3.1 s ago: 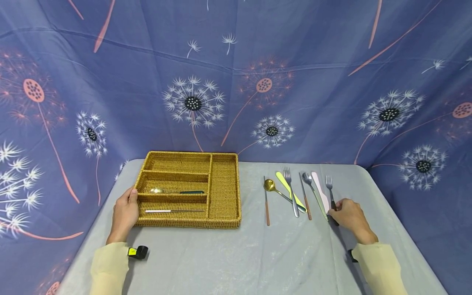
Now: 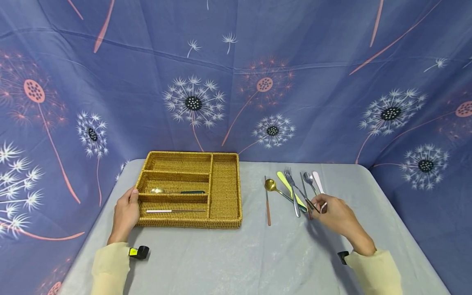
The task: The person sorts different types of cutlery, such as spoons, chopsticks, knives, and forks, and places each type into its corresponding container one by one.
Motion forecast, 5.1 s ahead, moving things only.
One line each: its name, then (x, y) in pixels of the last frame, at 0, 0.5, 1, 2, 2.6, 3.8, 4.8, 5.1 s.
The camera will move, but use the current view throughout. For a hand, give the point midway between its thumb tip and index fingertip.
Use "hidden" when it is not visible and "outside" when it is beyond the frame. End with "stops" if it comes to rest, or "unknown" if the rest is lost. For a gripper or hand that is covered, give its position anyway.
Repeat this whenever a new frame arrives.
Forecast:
silver fork with dark handle: (302, 193) (286, 186) (267, 183) (227, 172) (204, 166) (176, 164) (180, 170) (180, 170)
right hand: (318, 211) (302, 204) (284, 197) (246, 179) (224, 169) (191, 164) (193, 171) (196, 168)

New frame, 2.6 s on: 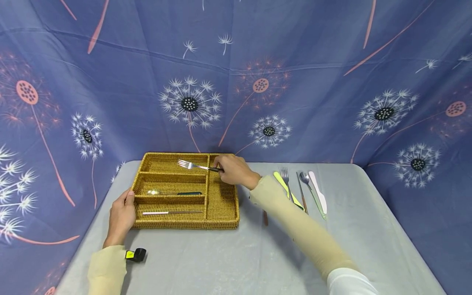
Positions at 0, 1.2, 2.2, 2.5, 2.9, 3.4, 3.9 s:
silver fork with dark handle: (201, 167) (172, 165) (177, 171) stops
right hand: (221, 170) (188, 165) (190, 172) (193, 169) (193, 170) (194, 167) (196, 173)

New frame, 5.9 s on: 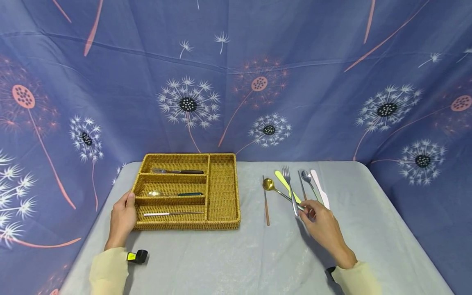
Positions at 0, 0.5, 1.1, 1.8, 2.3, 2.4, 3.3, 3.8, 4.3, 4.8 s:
pink knife: (320, 189) (320, 189) (320, 189) (320, 190) (320, 190) (320, 189) (319, 191) (323, 195) (327, 202) (329, 206)
right hand: (305, 211) (321, 200) (328, 189) (328, 194) (330, 195) (329, 195) (329, 198) (332, 202) (337, 209) (337, 212)

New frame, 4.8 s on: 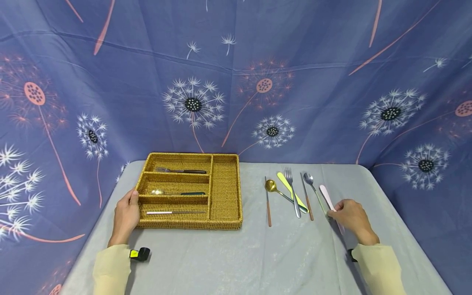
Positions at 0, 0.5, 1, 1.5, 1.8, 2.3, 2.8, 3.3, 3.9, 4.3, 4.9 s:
pink knife: (332, 207) (324, 210) (311, 206) (278, 196) (261, 189) (236, 184) (227, 185) (225, 186) (225, 185) (225, 193) (225, 193)
right hand: (339, 215) (333, 218) (318, 214) (284, 201) (266, 194) (242, 191) (230, 192) (227, 193) (228, 193) (229, 191) (241, 191)

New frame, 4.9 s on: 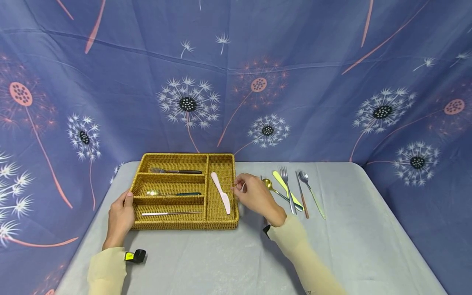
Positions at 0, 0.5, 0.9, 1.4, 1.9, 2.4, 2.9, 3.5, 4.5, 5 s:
right hand: (237, 190) (261, 207) (279, 214) (300, 214) (317, 217) (324, 205) (321, 199) (321, 199) (321, 201) (324, 208)

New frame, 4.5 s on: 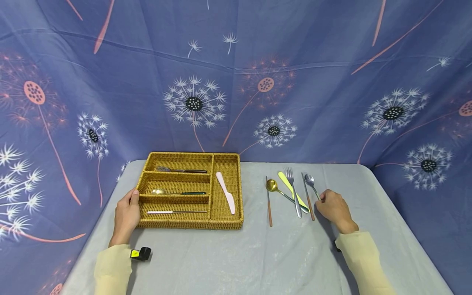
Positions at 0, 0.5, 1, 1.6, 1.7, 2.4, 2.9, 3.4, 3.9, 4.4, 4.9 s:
silver spoon with pale green handle: (319, 197) (322, 203) (324, 209) (327, 217) (328, 219) (323, 220) (301, 208) (277, 193) (248, 188) (215, 183) (186, 183)
right hand: (327, 203) (330, 210) (333, 217) (337, 226) (338, 228) (333, 229) (309, 216) (283, 201) (255, 193) (228, 188) (198, 187)

